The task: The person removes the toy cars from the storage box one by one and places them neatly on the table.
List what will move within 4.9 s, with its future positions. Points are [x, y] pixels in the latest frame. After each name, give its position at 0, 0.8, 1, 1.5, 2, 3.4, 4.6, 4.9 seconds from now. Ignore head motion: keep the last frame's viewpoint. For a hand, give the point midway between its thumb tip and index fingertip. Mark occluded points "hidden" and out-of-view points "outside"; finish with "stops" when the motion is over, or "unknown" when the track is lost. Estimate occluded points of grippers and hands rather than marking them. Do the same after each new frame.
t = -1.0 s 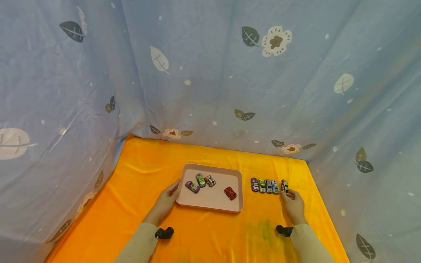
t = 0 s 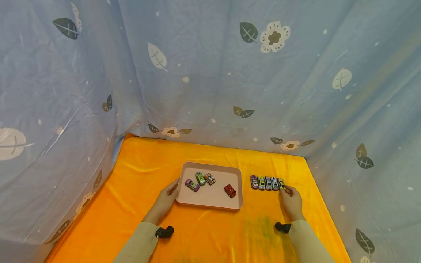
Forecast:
red toy car: [230, 191] [230, 191] [230, 191] [230, 191] [230, 191] [231, 190] [243, 181] [253, 183]
right hand: [286, 188] [288, 189] [279, 183] [246, 181] [233, 185] [229, 192] [242, 182] [253, 183]

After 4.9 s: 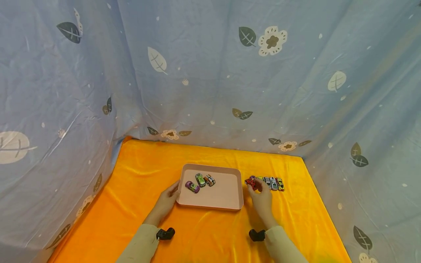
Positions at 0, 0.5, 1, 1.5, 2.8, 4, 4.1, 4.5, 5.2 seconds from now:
red toy car: [253, 183] [261, 193] [260, 199] [259, 194] [259, 193] [255, 195] stops
right hand: [252, 183] [260, 191] [259, 199] [259, 193] [260, 192] [218, 177] [216, 177] [214, 181] [211, 183]

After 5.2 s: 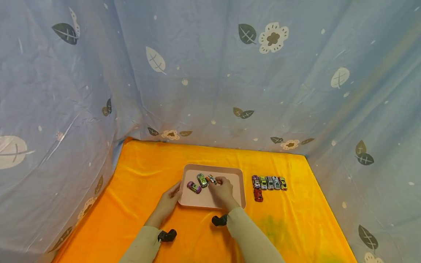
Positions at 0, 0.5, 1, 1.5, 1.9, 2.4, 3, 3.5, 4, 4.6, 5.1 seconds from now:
orange and white toy car: [212, 180] [212, 180] [213, 180] [225, 176] [239, 179] [263, 189] [271, 195] [270, 195] stops
right hand: [213, 183] [212, 184] [213, 185] [224, 180] [240, 182] [263, 191] [273, 197] stops

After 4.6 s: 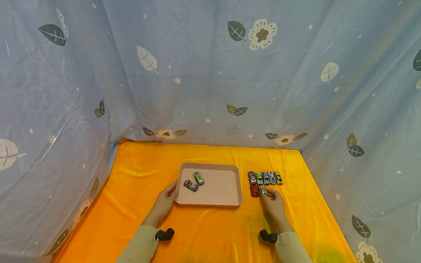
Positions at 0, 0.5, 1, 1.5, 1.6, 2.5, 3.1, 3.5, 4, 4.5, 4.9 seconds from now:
purple and green toy car: [191, 186] [191, 186] [191, 186] [191, 186] [191, 186] [191, 186] [191, 186] [192, 187] [196, 187] [225, 180] [248, 183]
right hand: [267, 193] [267, 193] [263, 187] [233, 180] [228, 181] [195, 188] [193, 190] [194, 191] [198, 191] [227, 185] [250, 188]

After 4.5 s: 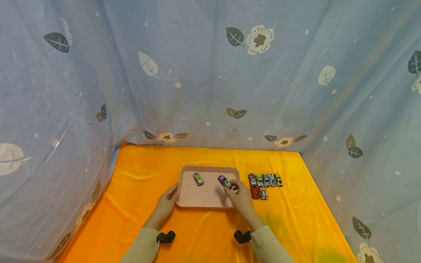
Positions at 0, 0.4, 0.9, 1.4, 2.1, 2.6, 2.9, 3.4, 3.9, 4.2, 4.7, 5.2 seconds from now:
purple and green toy car: [225, 182] [248, 185] [265, 188] [273, 192] [272, 192] stops
right hand: [227, 187] [250, 190] [267, 191] [276, 196] [276, 197] [275, 197] [276, 197] [275, 197] [276, 197] [278, 195] [261, 184] [232, 178]

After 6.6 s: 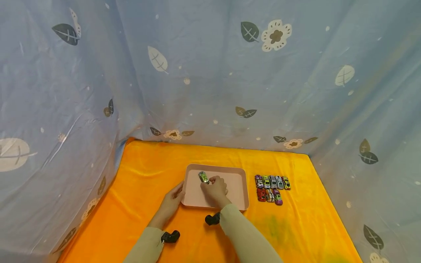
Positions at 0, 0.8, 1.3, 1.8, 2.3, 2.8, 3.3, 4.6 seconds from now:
green toy car: [204, 178] [206, 178] [230, 173] [265, 184] [285, 194] stops
right hand: [206, 184] [208, 185] [233, 178] [267, 188] [288, 198] [290, 202] stops

